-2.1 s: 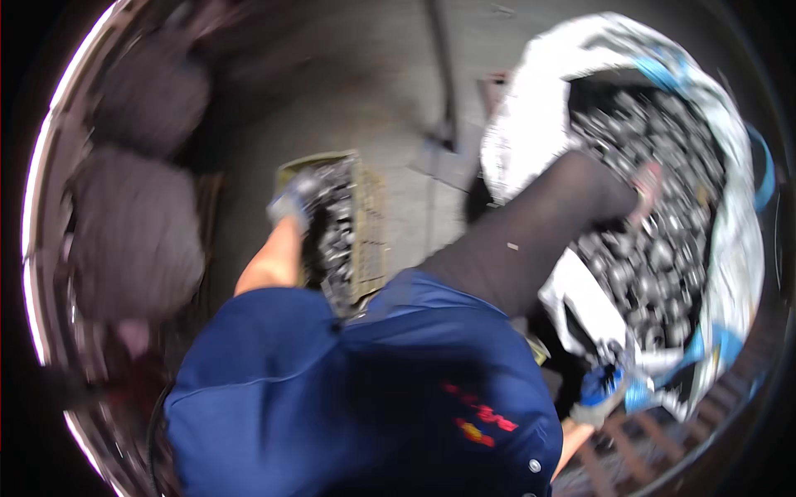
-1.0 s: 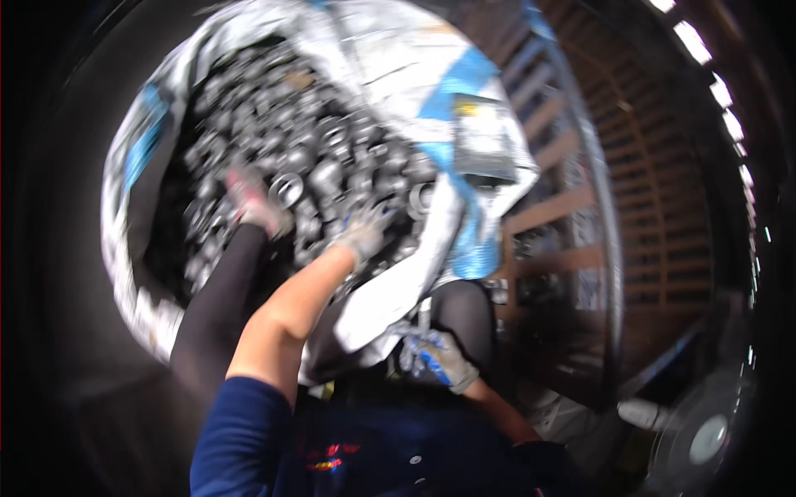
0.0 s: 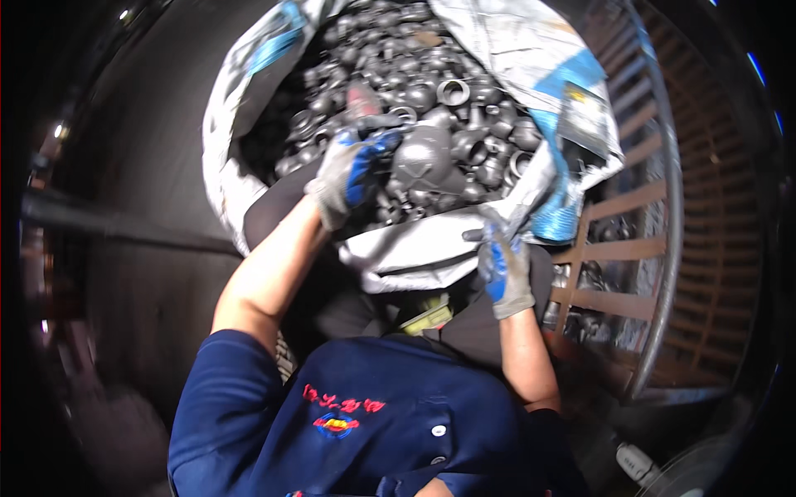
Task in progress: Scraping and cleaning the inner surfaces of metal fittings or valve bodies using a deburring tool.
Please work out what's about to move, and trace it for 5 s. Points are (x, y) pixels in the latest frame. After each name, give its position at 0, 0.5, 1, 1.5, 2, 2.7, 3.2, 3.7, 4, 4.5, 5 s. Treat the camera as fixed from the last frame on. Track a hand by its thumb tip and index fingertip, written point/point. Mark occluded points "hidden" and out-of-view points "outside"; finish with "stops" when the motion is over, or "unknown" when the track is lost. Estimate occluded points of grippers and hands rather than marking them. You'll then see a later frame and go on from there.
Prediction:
thin flat metal scraping tool: (514, 224) (509, 211) (490, 231) (506, 226) (504, 224) (505, 229) (508, 225) (502, 219) (504, 212) (561, 172) (743, 310)
gray cast metal valve body: (425, 158) (417, 190) (413, 188) (424, 191) (429, 191) (437, 198) (438, 201) (427, 205) (426, 200) (466, 207) (708, 287)
left hand: (401, 137)/(406, 133) (389, 159)/(405, 150) (385, 157)/(402, 141) (393, 167)/(402, 149) (396, 166)/(408, 145) (403, 171)/(417, 151) (407, 172)/(422, 155) (406, 180)/(415, 167) (408, 194)/(410, 168) (425, 184)/(443, 200) (453, 250)/(457, 247)
right hand: (492, 228)/(484, 213) (461, 230)/(467, 207) (441, 247)/(459, 217) (462, 247)/(471, 220) (474, 237)/(475, 216) (499, 230)/(483, 235) (499, 228)/(484, 237) (482, 222)/(475, 225) (464, 229)/(473, 209) (530, 210)/(530, 189) (722, 309)/(721, 303)

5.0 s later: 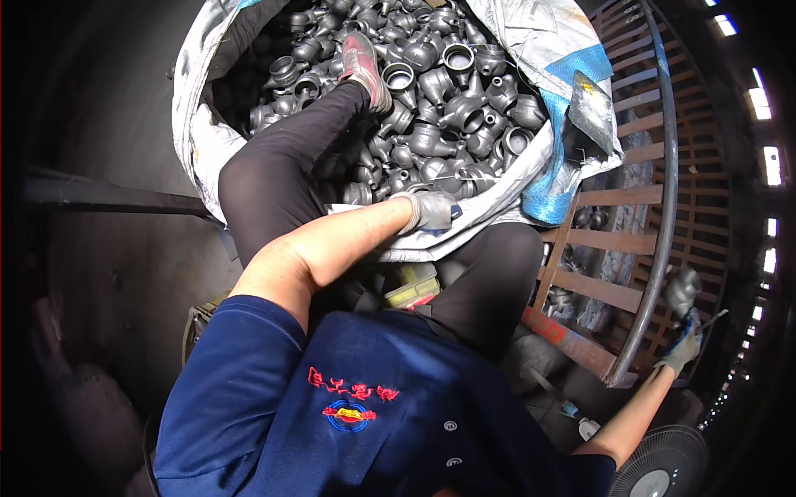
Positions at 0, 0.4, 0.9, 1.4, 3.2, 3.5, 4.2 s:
thin flat metal scraping tool: (711, 321) (674, 296) (720, 324) (531, 167) (525, 174) (500, 216) (516, 225)
gray cast metal valve body: (439, 175) (470, 170) (437, 137) (444, 164) (440, 222) (429, 178) (429, 167)
left hand: (446, 218)/(449, 215) (459, 196)/(462, 165) (413, 118)/(412, 111) (391, 144)/(408, 125) (438, 200)/(457, 187) (408, 165)/(428, 143) (395, 138)/(434, 136)
right hand: (692, 314)/(692, 309) (662, 308)/(660, 305) (691, 304)/(688, 280) (500, 178)/(490, 169) (487, 198)/(485, 173) (478, 220)/(467, 209) (467, 229)/(477, 195)

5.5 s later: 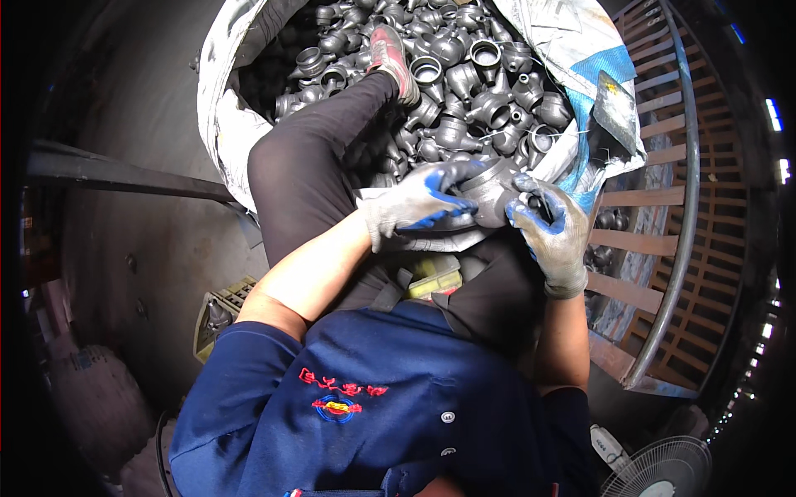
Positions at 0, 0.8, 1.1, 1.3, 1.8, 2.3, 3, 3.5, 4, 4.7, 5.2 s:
thin flat metal scraping tool: hidden (480, 188) (475, 186) (472, 188) (476, 192) (545, 206) (547, 197) (585, 208) (591, 204) (558, 166) (489, 203)
gray cast metal valve body: (491, 191) (464, 155) (463, 153) (461, 154) (461, 155) (473, 184) (483, 196) (494, 200) (501, 197) (478, 207) (468, 160)
left hand: (472, 203)/(481, 178) (461, 188)/(469, 173) (454, 192)/(469, 172) (444, 192)/(467, 178) (465, 191)/(475, 168) (468, 191)/(467, 185) (476, 210)/(486, 167) (442, 160)/(451, 158) (461, 169)/(476, 174) (460, 231)/(478, 207) (457, 195)/(474, 162)
right hand: (514, 206)/(524, 181) (492, 237)/(497, 208) (486, 231)/(490, 207) (488, 234)/(491, 212) (494, 234)/(494, 209) (526, 226)/(534, 199) (506, 210)/(517, 190) (543, 211)/(549, 193) (558, 204)/(551, 188) (545, 180)/(546, 160) (500, 255)/(502, 228)

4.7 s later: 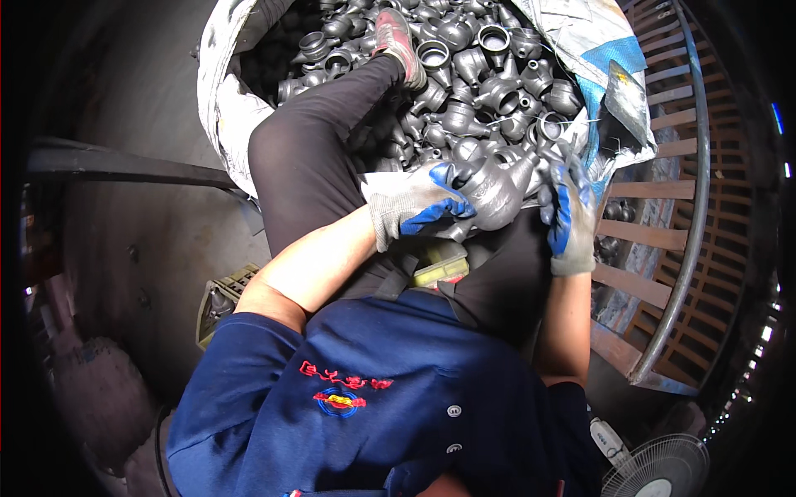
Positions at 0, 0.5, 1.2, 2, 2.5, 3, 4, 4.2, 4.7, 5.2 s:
thin flat metal scraping tool: (572, 155) (502, 190) (483, 182) (494, 186) (488, 192) (495, 191) (497, 191) (496, 190) (504, 179) (510, 182)
gray cast metal valve body: (490, 194) (482, 144) (475, 139) (481, 139) (484, 140) (481, 142) (482, 143) (481, 143) (480, 148) (481, 151)
left hand: (471, 217)/(490, 194) (470, 180)/(487, 148) (468, 178)/(481, 147) (470, 182)/(488, 150) (474, 191)/(492, 151) (472, 187)/(488, 150) (469, 186)/(487, 158) (477, 187)/(490, 161) (470, 180)/(485, 158) (466, 192)/(483, 167)
right hand: (559, 168)/(559, 149) (512, 244)/(514, 216) (496, 230)/(500, 203) (513, 237)/(508, 209) (519, 233)/(496, 216) (513, 236)/(511, 209) (519, 233)/(504, 207) (516, 233)/(505, 201) (519, 225)/(521, 193) (530, 214)/(530, 188)

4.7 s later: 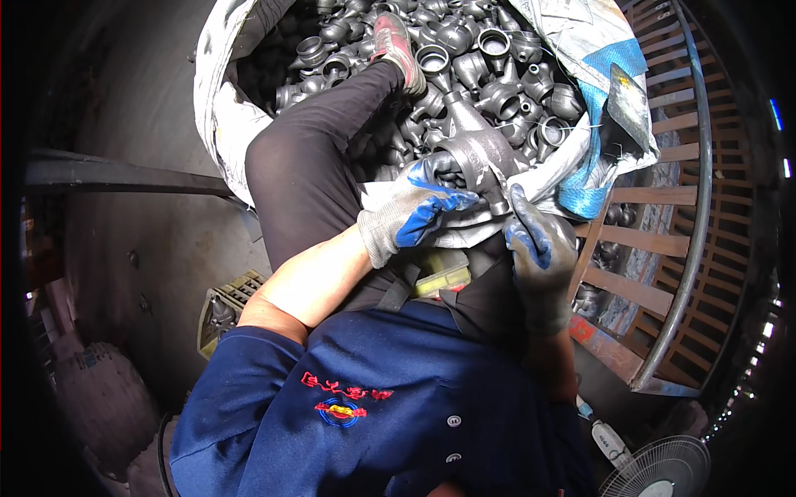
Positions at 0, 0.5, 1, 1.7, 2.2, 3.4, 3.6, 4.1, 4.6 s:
right hand: (521, 235)/(522, 203) (531, 224)/(532, 198) (546, 232)/(539, 207) (523, 233)/(526, 203) (522, 241)/(523, 205) (522, 234)/(521, 203) (523, 235)/(523, 203) (524, 235)/(521, 203) (515, 233)/(511, 201)

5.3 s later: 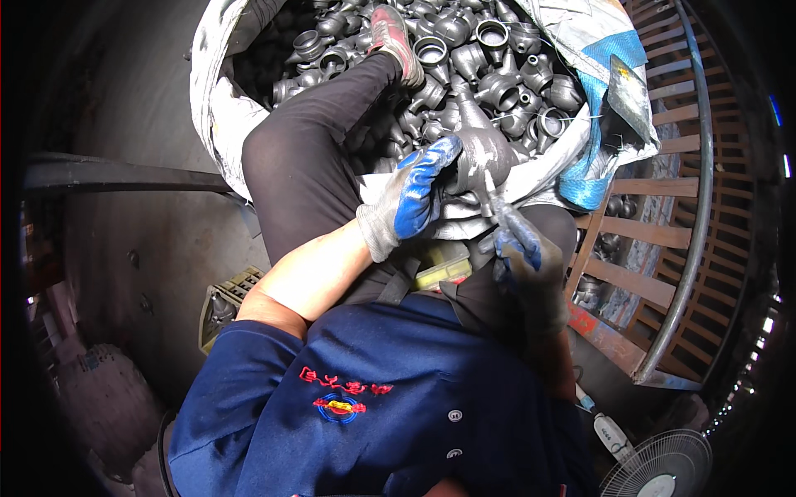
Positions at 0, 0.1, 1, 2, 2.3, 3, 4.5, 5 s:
thin flat metal scraping tool: (494, 198) (484, 195) (556, 183) (556, 157) (557, 161) (569, 173) (601, 182) (599, 184)
gray cast metal valve body: (480, 157) (478, 157) (486, 176) (490, 200) (490, 205) (499, 199) (512, 188) (514, 193)
left hand: (447, 141)/(477, 153) (447, 144)/(471, 144) (483, 193)/(484, 168) (485, 222)/(489, 193) (487, 214)/(487, 201) (488, 201)/(493, 159) (445, 138)/(467, 138) (478, 173)/(486, 141)
right hand: (509, 239)/(507, 208) (502, 241)/(500, 211) (543, 215)/(533, 195) (534, 170)/(530, 151) (536, 174)/(533, 158) (554, 177)/(537, 163) (573, 178)/(585, 165) (566, 185)/(583, 163)

